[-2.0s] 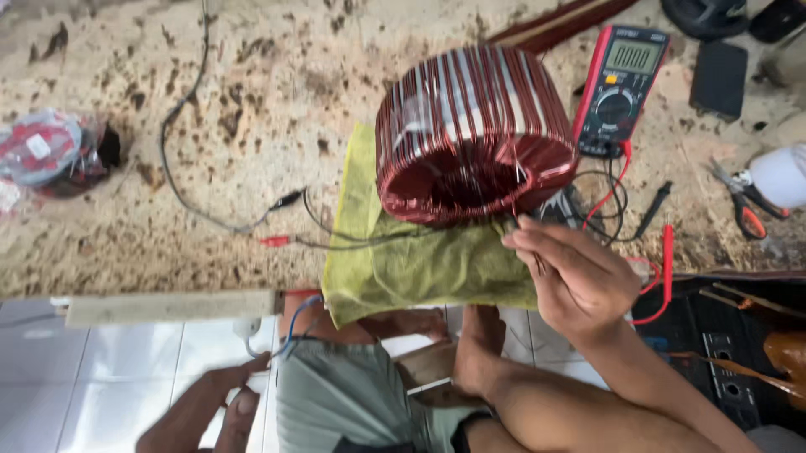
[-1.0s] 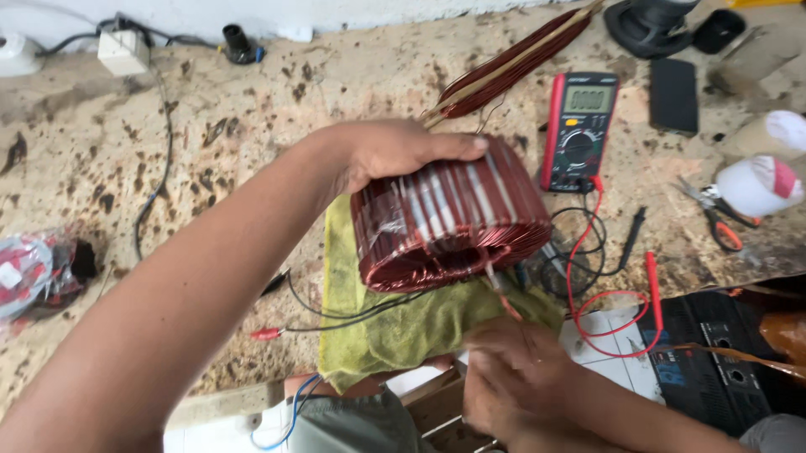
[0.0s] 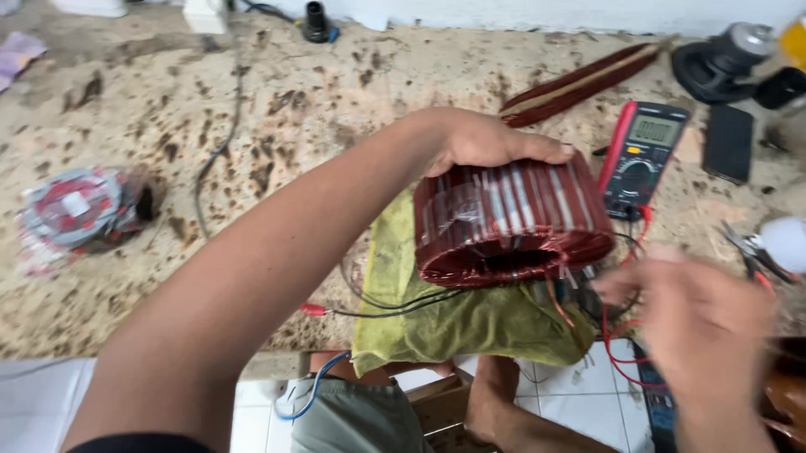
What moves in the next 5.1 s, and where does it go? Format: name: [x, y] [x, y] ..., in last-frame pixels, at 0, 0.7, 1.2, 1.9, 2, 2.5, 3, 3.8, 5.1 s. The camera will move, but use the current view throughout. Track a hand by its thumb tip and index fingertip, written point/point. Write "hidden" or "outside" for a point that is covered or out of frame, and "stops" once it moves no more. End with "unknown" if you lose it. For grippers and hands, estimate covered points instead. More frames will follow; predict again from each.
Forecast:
copper-wound toroidal transformer: [511, 219] [514, 218] [513, 216] [512, 215] [514, 216] [513, 214] [512, 214] [531, 211] [536, 217]
grey cable with red and black alligator clips: [310, 308] [310, 308] [283, 290] [279, 282] [278, 281] [273, 310] [273, 319] [198, 336] [198, 336]
left hand: [576, 156]/[560, 160] [521, 119]/[491, 140] [321, 265]/[317, 260] [306, 266]/[303, 245] [305, 264]/[300, 247] [292, 319]/[285, 307] [299, 326]/[309, 312] [462, 186]/[440, 134] [576, 226]/[536, 216]
right hand: [650, 282]/[608, 287] [530, 271]/[505, 263] [534, 269]/[507, 259] [534, 269]/[506, 260] [534, 269]/[506, 260] [533, 269]/[506, 259] [530, 266]/[506, 261] [545, 267]/[538, 299] [534, 293]/[496, 311]

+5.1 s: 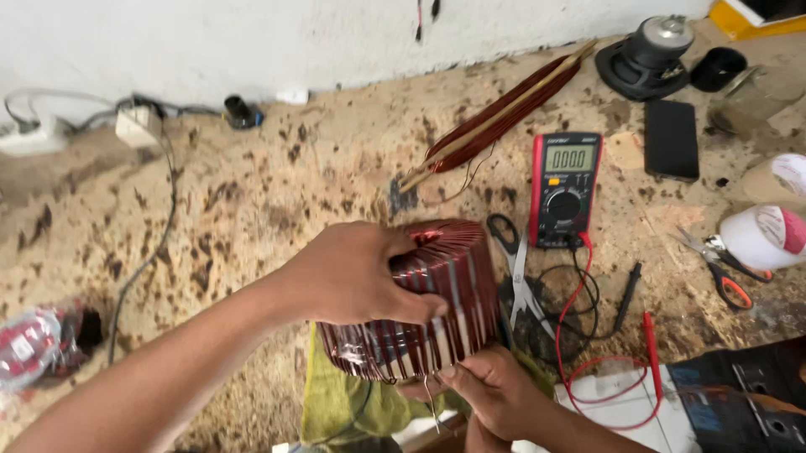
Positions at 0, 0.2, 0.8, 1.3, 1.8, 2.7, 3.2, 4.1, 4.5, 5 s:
copper-wound toroidal transformer: [409, 302] [407, 323] [412, 374] [414, 371] [414, 354] [414, 365] stops
left hand: [442, 311]/[413, 298] [454, 358]/[384, 341] outside/[419, 435] outside/[425, 436] outside/[426, 427] outside outside outside outside outside
right hand: [439, 369]/[414, 387] [445, 400]/[433, 441] outside outside outside/[450, 450] outside/[447, 445] outside outside outside outside

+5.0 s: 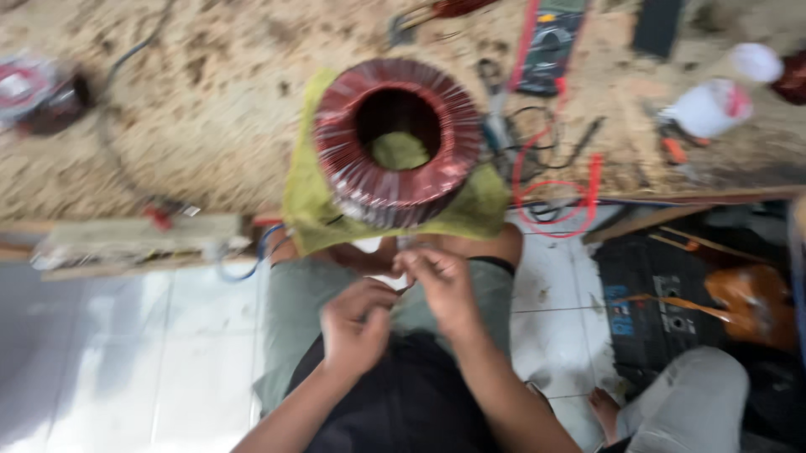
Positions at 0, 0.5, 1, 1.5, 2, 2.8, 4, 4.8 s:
red multimeter probe: [593, 180] [593, 180] [593, 180] [593, 180] [593, 180] [593, 180] [593, 180] [607, 212]
red digital multimeter with rotary dial: [545, 48] [545, 48] [545, 48] [545, 48] [540, 40] [543, 34] [551, 12] [518, 50]
large black-handled scissors: [494, 103] [494, 103] [494, 103] [479, 87] [463, 101] stops
blue-handled cutters: [480, 134] [480, 134] [480, 134] [475, 121] stops
left hand: [388, 298]/[405, 296] [416, 240]/[427, 250] [407, 245]/[426, 259] [409, 251]/[421, 262] [406, 247]/[420, 264] [396, 256]/[415, 270] [394, 256]/[409, 275] [399, 255]/[416, 271]
right hand: [408, 252]/[396, 261] [413, 268]/[410, 290] [464, 279]/[463, 305] [482, 98]/[481, 106] [536, 32]/[554, 47] [545, 49]/[547, 42] [549, 47]/[538, 38] [614, 155]/[609, 149]

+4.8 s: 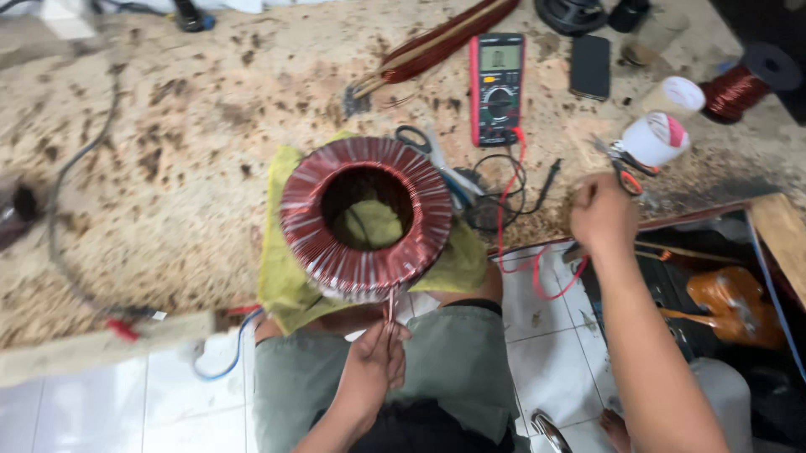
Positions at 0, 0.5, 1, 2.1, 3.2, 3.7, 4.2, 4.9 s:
red multimeter probe: [589, 252] [607, 165] hidden [440, 380] [469, 396] [460, 385] [439, 402] [409, 418]
black multimeter probe: [548, 184] hidden hidden [436, 387] [473, 411] [464, 396] [450, 427] [445, 416]
left hand: [388, 324]/[407, 339] [399, 312]/[415, 329] [367, 313]/[374, 308] [373, 372]/[379, 348] [399, 425]/[405, 412] [393, 414]/[400, 415] [395, 404]/[403, 401] [389, 404]/[398, 406]
right hand: [588, 198]/[583, 192] [595, 174]/[596, 166] [443, 272]/[447, 266] [414, 385]/[419, 409] [446, 412]/[443, 408] [454, 398]/[447, 396] [431, 418]/[425, 402] [431, 412]/[411, 394]

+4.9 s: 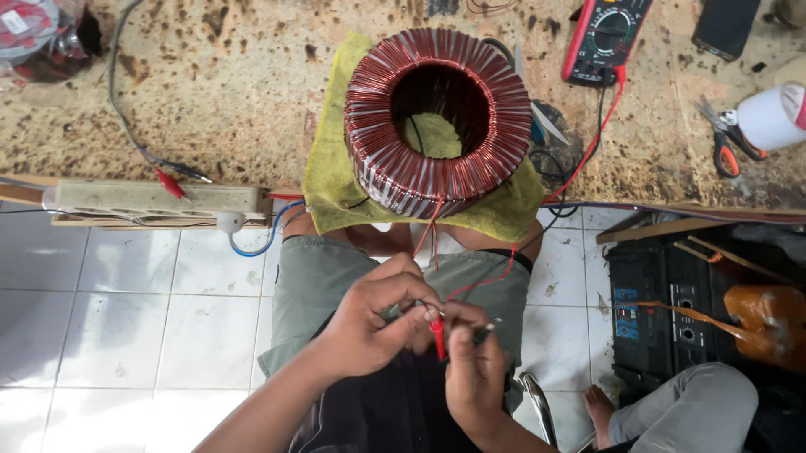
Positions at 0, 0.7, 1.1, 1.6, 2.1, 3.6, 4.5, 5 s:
red multimeter probe: [437, 332] [449, 320] [496, 298] [471, 235] [493, 290] [440, 321] stops
black multimeter probe: [480, 335] [469, 358] [491, 333] [469, 266] [502, 339] [485, 270] [500, 259] [471, 277]
left hand: [432, 307]/[438, 313] [436, 297]/[443, 302] [433, 301]/[438, 302] [434, 300]/[440, 304] [428, 294]/[445, 296] [436, 299]/[436, 300] stops
right hand: [463, 330]/[443, 311] [456, 362]/[441, 347] [463, 318]/[476, 307] [449, 251]/[448, 241] [479, 313]/[469, 294] [455, 253]/[447, 248] [486, 246]/[471, 245] [470, 275]/[457, 253]

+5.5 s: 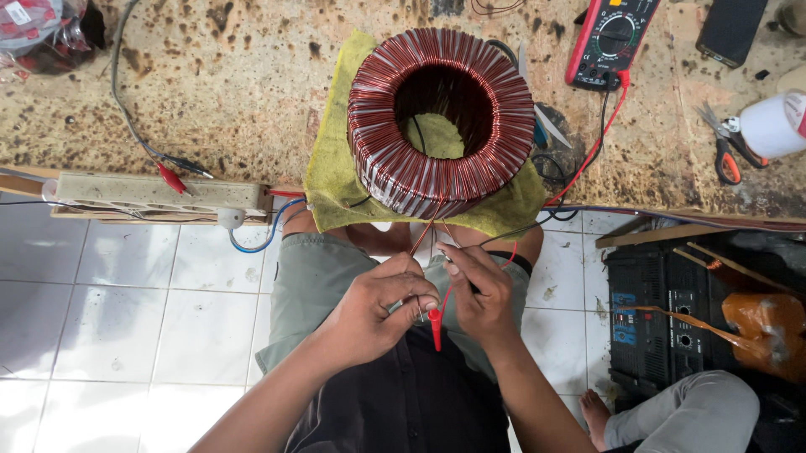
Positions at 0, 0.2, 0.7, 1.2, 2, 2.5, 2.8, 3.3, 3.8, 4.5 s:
red multimeter probe: [436, 325] [434, 325] [434, 324] [437, 324] [435, 324] [437, 324] [438, 323] [445, 311] [444, 310] [468, 273]
black multimeter probe: [456, 260] [486, 279] [477, 268] [462, 261] [475, 258] [471, 262] [473, 262] [479, 270] [481, 274] [471, 296]
left hand: [437, 301]/[439, 302] [437, 300]/[439, 302] [437, 300]/[439, 302] [438, 300]/[440, 302] [429, 295]/[436, 304] [433, 295]/[438, 306] [431, 294]/[440, 304] [432, 301]/[442, 297] [435, 296]/[441, 298] [418, 310]/[433, 290]
right hand: [452, 261]/[439, 246] [478, 273]/[487, 241] [466, 262]/[459, 248] [451, 262]/[440, 256] [477, 260]/[460, 251] [462, 261]/[451, 256] [458, 266]/[453, 258] [454, 268]/[454, 260] [474, 275]/[462, 270] [452, 272]/[426, 267]

